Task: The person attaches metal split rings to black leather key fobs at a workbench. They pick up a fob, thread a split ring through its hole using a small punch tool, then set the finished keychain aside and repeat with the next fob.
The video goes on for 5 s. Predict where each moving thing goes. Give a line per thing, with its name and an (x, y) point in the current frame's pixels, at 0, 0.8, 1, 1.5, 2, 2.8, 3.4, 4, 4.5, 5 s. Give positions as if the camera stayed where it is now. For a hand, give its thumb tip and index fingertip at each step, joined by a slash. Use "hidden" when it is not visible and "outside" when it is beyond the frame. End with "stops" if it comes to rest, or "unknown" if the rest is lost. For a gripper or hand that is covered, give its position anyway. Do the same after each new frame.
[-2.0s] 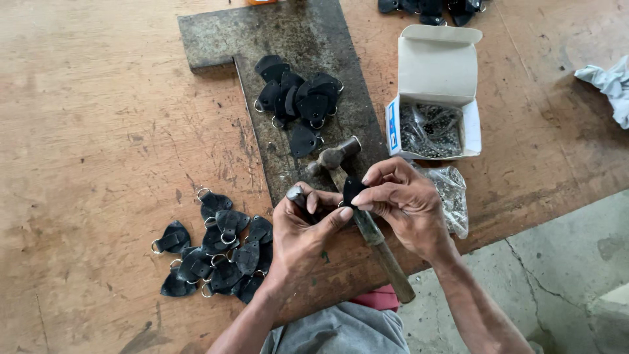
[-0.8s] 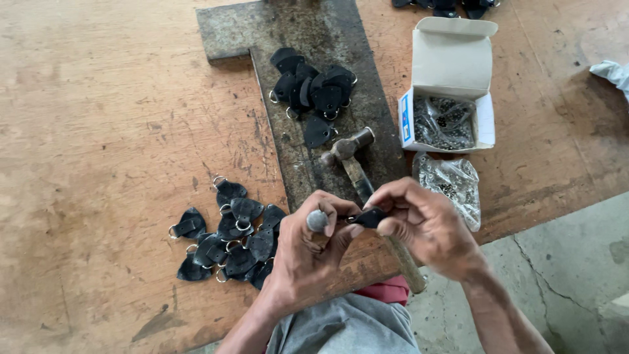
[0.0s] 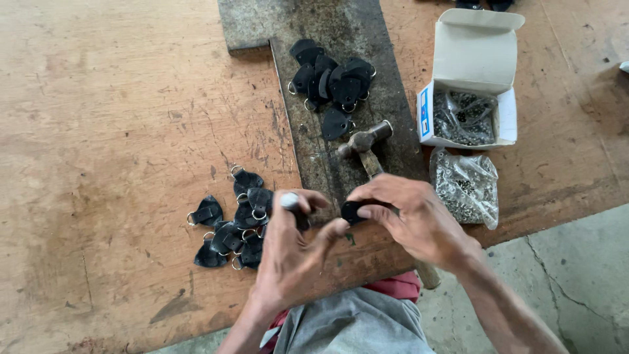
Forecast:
ball-peen hammer with wooden handle: (387, 193) (387, 193) (387, 193) (387, 193) (387, 193) (425, 189) outside (444, 191) (428, 189) (428, 189)
steel punch tool: (295, 209) (317, 189) (323, 193) (327, 191) (322, 195) (343, 201) (351, 201) (310, 183) (309, 187) (234, 168)
black leather key fob with ring: (354, 211) (338, 214) (340, 209) (340, 209) (344, 211) hidden hidden (343, 204) (343, 206) (350, 215)
left hand: (335, 222)/(310, 210) (330, 206)/(329, 198) (329, 207)/(327, 197) (335, 204)/(331, 194) (335, 207)/(330, 200) (337, 215)/(340, 193) (348, 210)/(345, 195) (321, 190)/(320, 184) (318, 200)/(320, 195) (251, 181)/(234, 174)
right hand: (362, 217)/(352, 206) (342, 201)/(332, 188) (349, 187)/(344, 176) (353, 209)/(367, 162) (340, 234)/(337, 191) (397, 171)/(404, 159) outside (413, 187)/(412, 149) (360, 219)/(346, 191) (365, 225)/(366, 222)

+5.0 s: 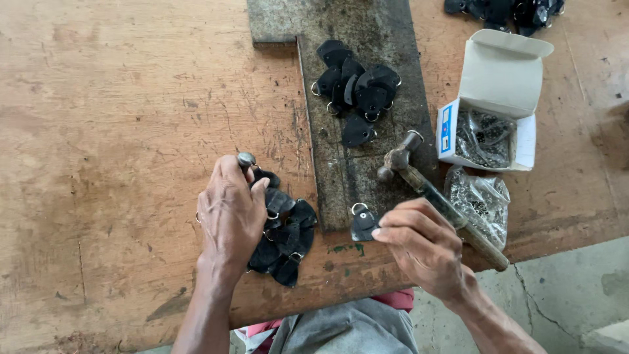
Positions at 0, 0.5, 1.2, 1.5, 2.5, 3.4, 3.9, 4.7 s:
steel punch tool: (246, 165) (227, 184) (344, 204) (373, 208) (378, 247) (364, 222) (353, 207) (352, 202)
black leather key fob with ring: (364, 225) (352, 127) stops
black leather key fob with ring: (264, 179) (268, 165) (400, 220) (431, 229) (432, 246) (414, 229) (409, 212) (410, 202)
left hand: (262, 180)/(245, 171) (266, 175)/(243, 192) (382, 241)/(371, 210) (411, 235)/(383, 221) (407, 238)/(394, 240) (396, 238)/(392, 226) (394, 225)/(382, 213) (398, 222)/(380, 212)
right hand: (375, 236)/(378, 234) (359, 169)/(363, 142) (461, 215)/(459, 210) (472, 211)/(474, 205) (440, 246)/(427, 229) (453, 199)/(448, 193) (466, 147)/(466, 147) (410, 219)/(412, 209)

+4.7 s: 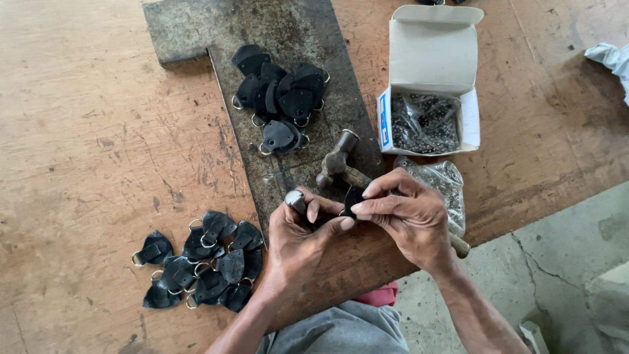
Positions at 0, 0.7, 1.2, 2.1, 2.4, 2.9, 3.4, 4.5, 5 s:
ball-peen hammer with wooden handle: (389, 197) (389, 197) (389, 197) (389, 197) (392, 201) (396, 178) (623, 344) (389, 199) (389, 199)
steel punch tool: (301, 208) (309, 222) (298, 248) (277, 205) (295, 207) (315, 216) (320, 210) (277, 209) (209, 210)
black leather key fob with ring: (355, 201) (358, 207) (339, 243) (305, 227) (308, 220) hidden hidden (312, 213) (309, 227)
black leather key fob with ring: (217, 225) (217, 225) (217, 225) (217, 225) (217, 225) (217, 225) (217, 225) (217, 225) (219, 207)
left hand: (351, 221)/(331, 214) (350, 232)/(327, 225) (333, 250)/(316, 247) (292, 218)/(290, 212) (299, 220)/(297, 214) (307, 233)/(308, 216) (314, 224)/(312, 210) (290, 219)/(283, 210) (217, 214)/(203, 214)
right hand: (360, 217)/(357, 208) (357, 219)/(367, 202) (347, 246)/(339, 229) (304, 211)/(299, 188) (336, 183)/(337, 160) (373, 166)/(378, 166) outside/(574, 294) (324, 226)/(310, 187) (312, 225)/(318, 211)

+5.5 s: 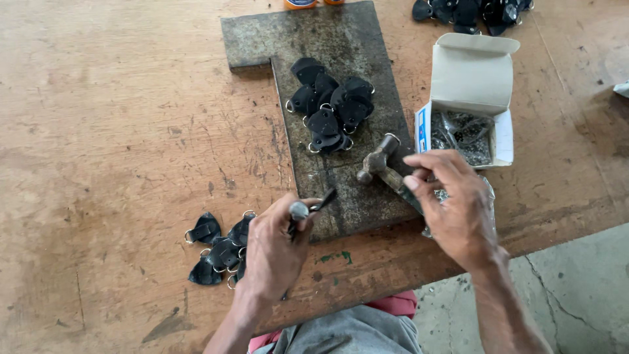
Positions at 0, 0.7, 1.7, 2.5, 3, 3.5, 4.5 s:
steel punch tool: (297, 217) (367, 220) (380, 270) (365, 228) (348, 216) (342, 209) (339, 210)
black leather key fob with ring: (325, 200) (416, 218) (426, 244) (409, 228) (404, 214) (400, 209) (396, 201)
left hand: (313, 214)/(302, 219) (397, 229)/(373, 231) (404, 262)/(385, 254) (387, 234)/(377, 230) (386, 226)/(360, 222) (382, 220)/(355, 214) (389, 221)/(360, 217)
right hand: (406, 179)/(405, 160) (456, 216)/(452, 209) (419, 238)/(425, 234) (460, 180)/(459, 174) (453, 153)/(452, 151) (462, 141)/(460, 140) (395, 216)/(399, 212)

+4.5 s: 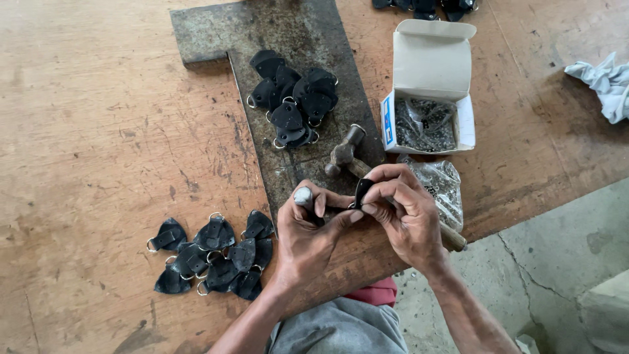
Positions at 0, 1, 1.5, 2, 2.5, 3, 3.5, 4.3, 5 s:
ball-peen hammer with wooden handle: (395, 197) (395, 197) (395, 197) (395, 197) (399, 191) (576, 200) (419, 226) (390, 195) (390, 195)
steel punch tool: (308, 205) (232, 214) (284, 199) (292, 208) (312, 215) (322, 210) (312, 206) (274, 204) (246, 208)
black leather key fob with ring: (363, 192) (305, 214) (312, 219) (309, 221) hidden hidden hidden (316, 215) (296, 139)
left hand: (358, 212)/(328, 211) (259, 223)/(244, 209) (302, 215)/(298, 201) (302, 220)/(300, 207) (307, 226)/(310, 204) (319, 219)/(317, 204) (315, 215)/(312, 201) (287, 212)/(288, 207) (278, 212)/(259, 205)
right hand: (363, 206)/(367, 202) (306, 219)/(297, 200) (309, 242)/(297, 186) (327, 224)/(318, 184) (363, 174)/(376, 161) (527, 230)/(492, 208) (397, 228)/(391, 207) (321, 226)/(310, 200) (304, 211)/(302, 199)

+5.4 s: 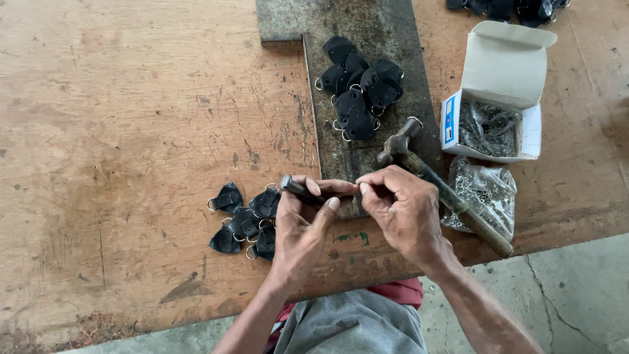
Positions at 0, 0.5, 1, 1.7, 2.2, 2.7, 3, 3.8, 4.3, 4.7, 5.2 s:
steel punch tool: (303, 193) (300, 190) (310, 200) (211, 180) (290, 190) (395, 201) (395, 197) (385, 194) (385, 195) (383, 195) (381, 201)
black leather key fob with ring: (227, 199) (227, 199) (227, 199) (226, 194) (332, 193) (447, 214) (451, 210) (441, 200) (442, 201) (439, 200) (436, 202)
left hand: (335, 200)/(319, 192) (326, 202)/(312, 187) (333, 216)/(326, 200) (221, 201)/(213, 187) (328, 202)/(304, 198) (422, 225)/(402, 208) (423, 221)/(403, 209) (417, 215)/(396, 203) (421, 215)/(398, 204) (417, 214)/(396, 204) (417, 221)/(408, 211)
right hand: (363, 187)/(364, 182) (382, 181)/(380, 197) (368, 209)/(368, 201) (363, 238)/(381, 237) (369, 250)/(364, 239) (462, 306)/(455, 282) (478, 229)/(475, 221) (470, 214)/(472, 203) (459, 215)/(468, 208) (443, 217)/(443, 209) (434, 221)/(431, 213)

